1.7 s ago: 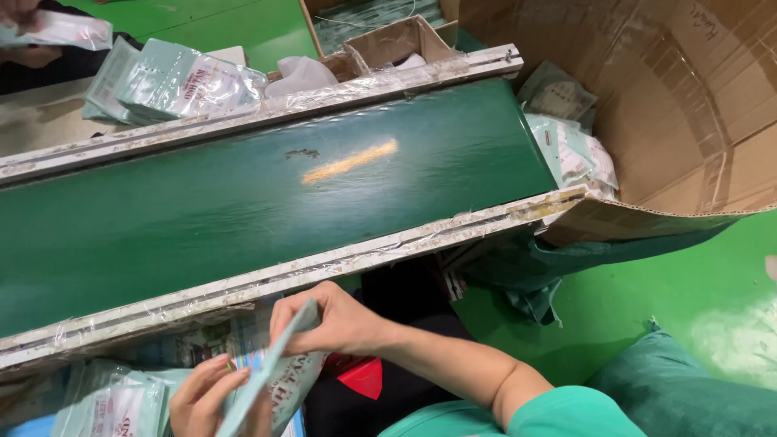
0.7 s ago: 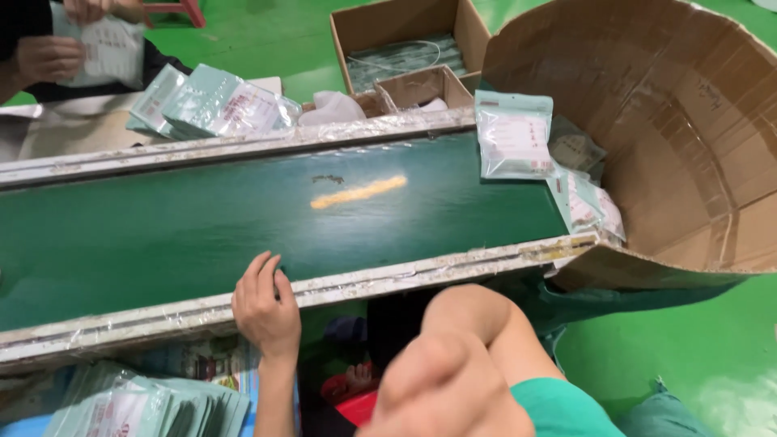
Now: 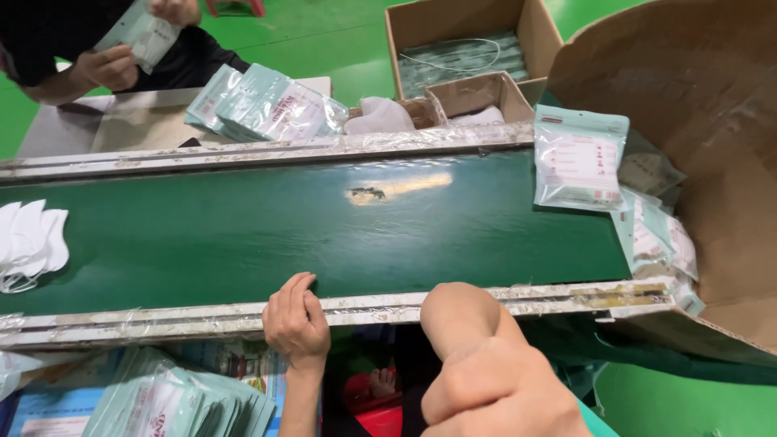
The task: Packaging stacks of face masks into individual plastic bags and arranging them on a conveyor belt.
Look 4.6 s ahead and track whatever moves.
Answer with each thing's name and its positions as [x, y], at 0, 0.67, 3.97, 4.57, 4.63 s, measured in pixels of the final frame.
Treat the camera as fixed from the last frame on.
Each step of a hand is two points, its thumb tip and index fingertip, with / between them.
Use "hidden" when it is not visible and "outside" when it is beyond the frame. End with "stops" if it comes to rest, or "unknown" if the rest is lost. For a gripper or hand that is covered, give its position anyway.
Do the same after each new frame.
mint-green plastic mask bag: hidden [175, 226] [273, 185] [434, 170] [434, 170]
stack of white face masks: [30, 243] [30, 243] hidden [148, 224] [153, 228]
right hand: [465, 393]/[476, 412] [484, 397]/[490, 416] [179, 265]/[149, 244] [275, 249]/[224, 188] [262, 252]/[207, 196]

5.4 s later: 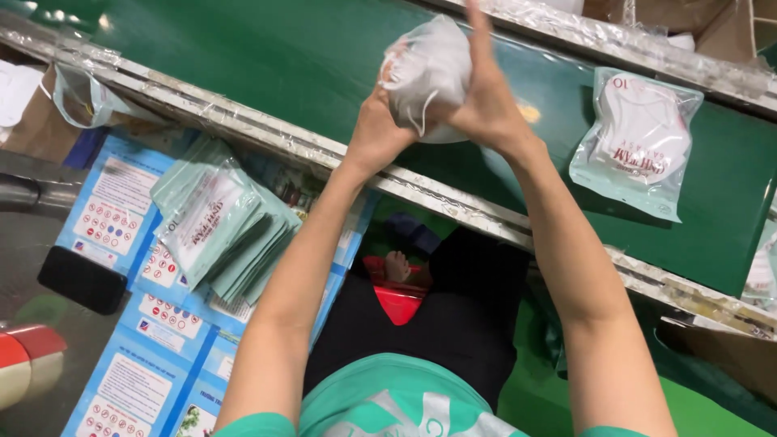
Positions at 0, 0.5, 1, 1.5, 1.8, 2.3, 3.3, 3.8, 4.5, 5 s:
stack of white face masks: [427, 75] [424, 85] [420, 95] [442, 93] [318, 217] [331, 243] [344, 166] [366, 191] [395, 280] [402, 283]
mint-green plastic mask bag: [204, 215] [204, 215] [204, 215] [215, 220] [235, 217] [272, 247] [274, 155] [372, 194] [395, 270] [401, 280]
left hand: [433, 126]/[399, 44] [439, 133]/[380, 49] [405, 143]/[379, 107] [256, 234]/[251, 233] [288, 214]/[282, 198] [280, 227]/[272, 223] [334, 196]/[327, 181] [392, 282]/[390, 263] [326, 247]/[333, 237] [372, 266]/[376, 256]
right hand: [429, 106]/[476, 2] [415, 119]/[465, 20] [434, 99]/[426, 67] [460, 88]/[459, 93] [327, 191]/[325, 185] [330, 224]/[333, 219] [390, 198]/[388, 176] [421, 229]/[420, 216] [460, 237]/[460, 234] [427, 260]/[429, 253]

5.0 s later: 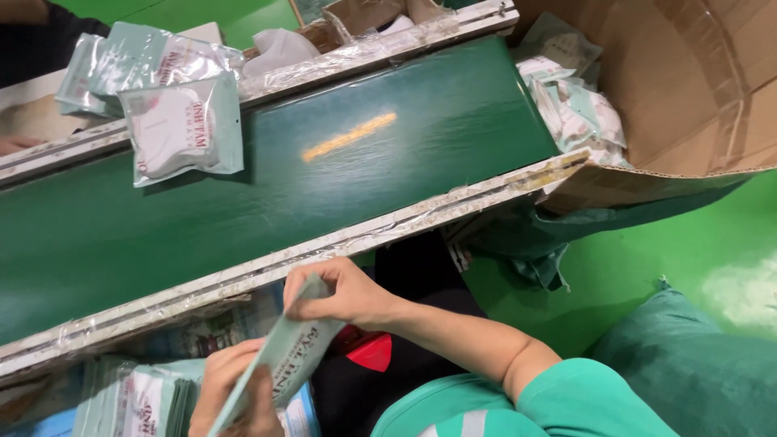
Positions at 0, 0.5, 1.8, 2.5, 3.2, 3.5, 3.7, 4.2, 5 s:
stack of white face masks: [291, 352] [314, 175] hidden hidden hidden hidden hidden hidden hidden
mint-green plastic mask bag: [282, 352] [304, 190] hidden hidden hidden hidden hidden hidden hidden
mint-green plastic mask bag: [185, 129] [185, 129] [232, 196] [249, 165] stops
stack of white face masks: outside outside [25, 265] [121, 228] [148, 223] [163, 236] [153, 235] [160, 246] [164, 223]
left hand: [258, 362]/[257, 351] [260, 320]/[220, 292] outside [204, 266]/[118, 232] [158, 257]/[79, 218] [192, 257]/[74, 223] [204, 266]/[63, 241] [215, 270]/[96, 238] [130, 397]/[117, 399]
right hand: [291, 318]/[291, 311] [318, 218]/[321, 192] [239, 199]/[225, 171] [177, 226]/[152, 177] [189, 255]/[141, 166] [183, 248]/[138, 170] [177, 253]/[136, 171] [178, 272]/[133, 187] [184, 200]/[178, 198]

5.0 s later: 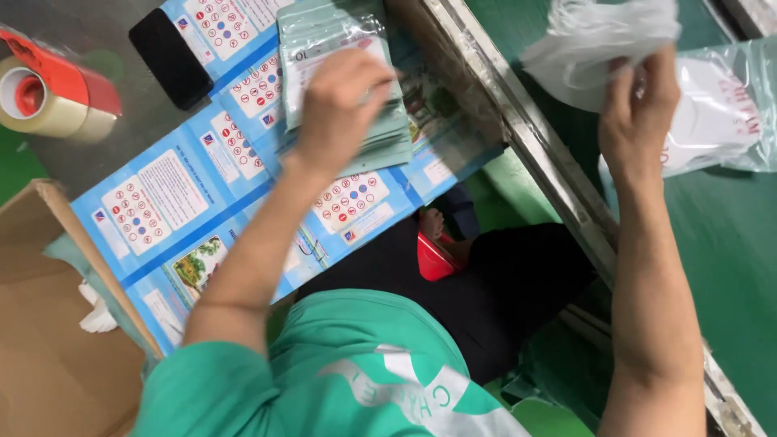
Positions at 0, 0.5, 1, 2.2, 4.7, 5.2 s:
stack of white face masks: [601, 49] [444, 101] [387, 119] [442, 119] hidden hidden
mint-green plastic mask bag: [338, 61] [327, 58] [362, 103] [441, 115] outside outside
left hand: [392, 90]/[393, 80] [355, 91]/[352, 92] [366, 91]/[361, 91] [466, 232]/[472, 212] unknown
right hand: [626, 57]/[622, 47] [474, 105]/[476, 93] [412, 114]/[422, 108] [500, 158]/[508, 147] [554, 96]/[597, 41] [546, 100]/[571, 59]

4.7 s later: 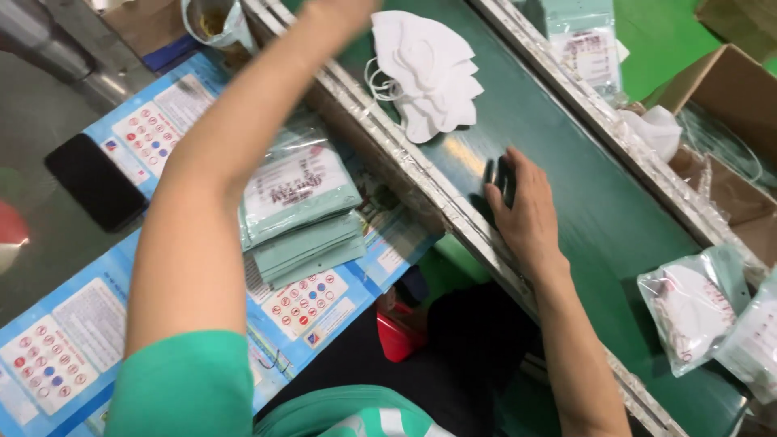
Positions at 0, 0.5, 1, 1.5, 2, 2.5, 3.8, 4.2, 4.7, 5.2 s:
stack of white face masks: [422, 73] [422, 73] [440, 101] [591, 206] outside [658, 208] [678, 240] [664, 236] [601, 218] [546, 202]
right hand: [488, 190]/[512, 149] [482, 194]/[496, 162] [486, 185]/[507, 148] [517, 179]/[522, 144] [574, 173]/[583, 145] [546, 155]/[554, 149] [489, 203]/[588, 131] [500, 188]/[579, 129] [485, 199]/[564, 131] [520, 195]/[564, 142]

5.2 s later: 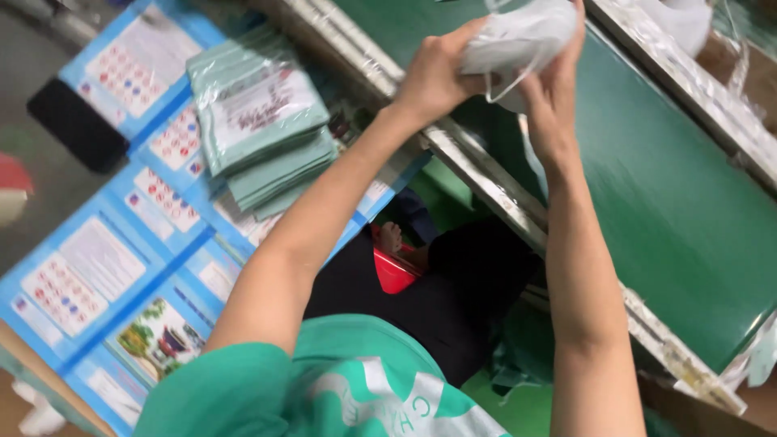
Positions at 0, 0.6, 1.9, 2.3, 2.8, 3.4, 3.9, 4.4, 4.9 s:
stack of white face masks: [520, 42] [528, 40] [350, 113] [350, 112] [401, 131] [417, 198] [419, 248] [459, 239] hidden
mint-green plastic mask bag: [257, 103] [243, 105] [273, 72] [256, 59] [387, 125] [418, 196] [421, 243] [468, 235] outside
mint-green plastic mask bag: outside outside outside outside outside outside outside outside [580, 52]
left hand: [489, 81]/[500, 18] [287, 119]/[283, 118] [310, 145]/[295, 147] [338, 134]/[333, 111] [429, 258]/[426, 247] [360, 184]/[367, 169] [379, 198]/[384, 200] [457, 213]/[461, 199] [524, 46]/[531, 1]
right hand: [517, 72]/[573, 1] [549, 57]/[551, 31] [374, 120]/[384, 93] [408, 147]/[390, 130] [454, 166]/[451, 153] [489, 205]/[493, 198] [504, 197]/[498, 202] [496, 215]/[496, 217] [599, 164]/[620, 152]

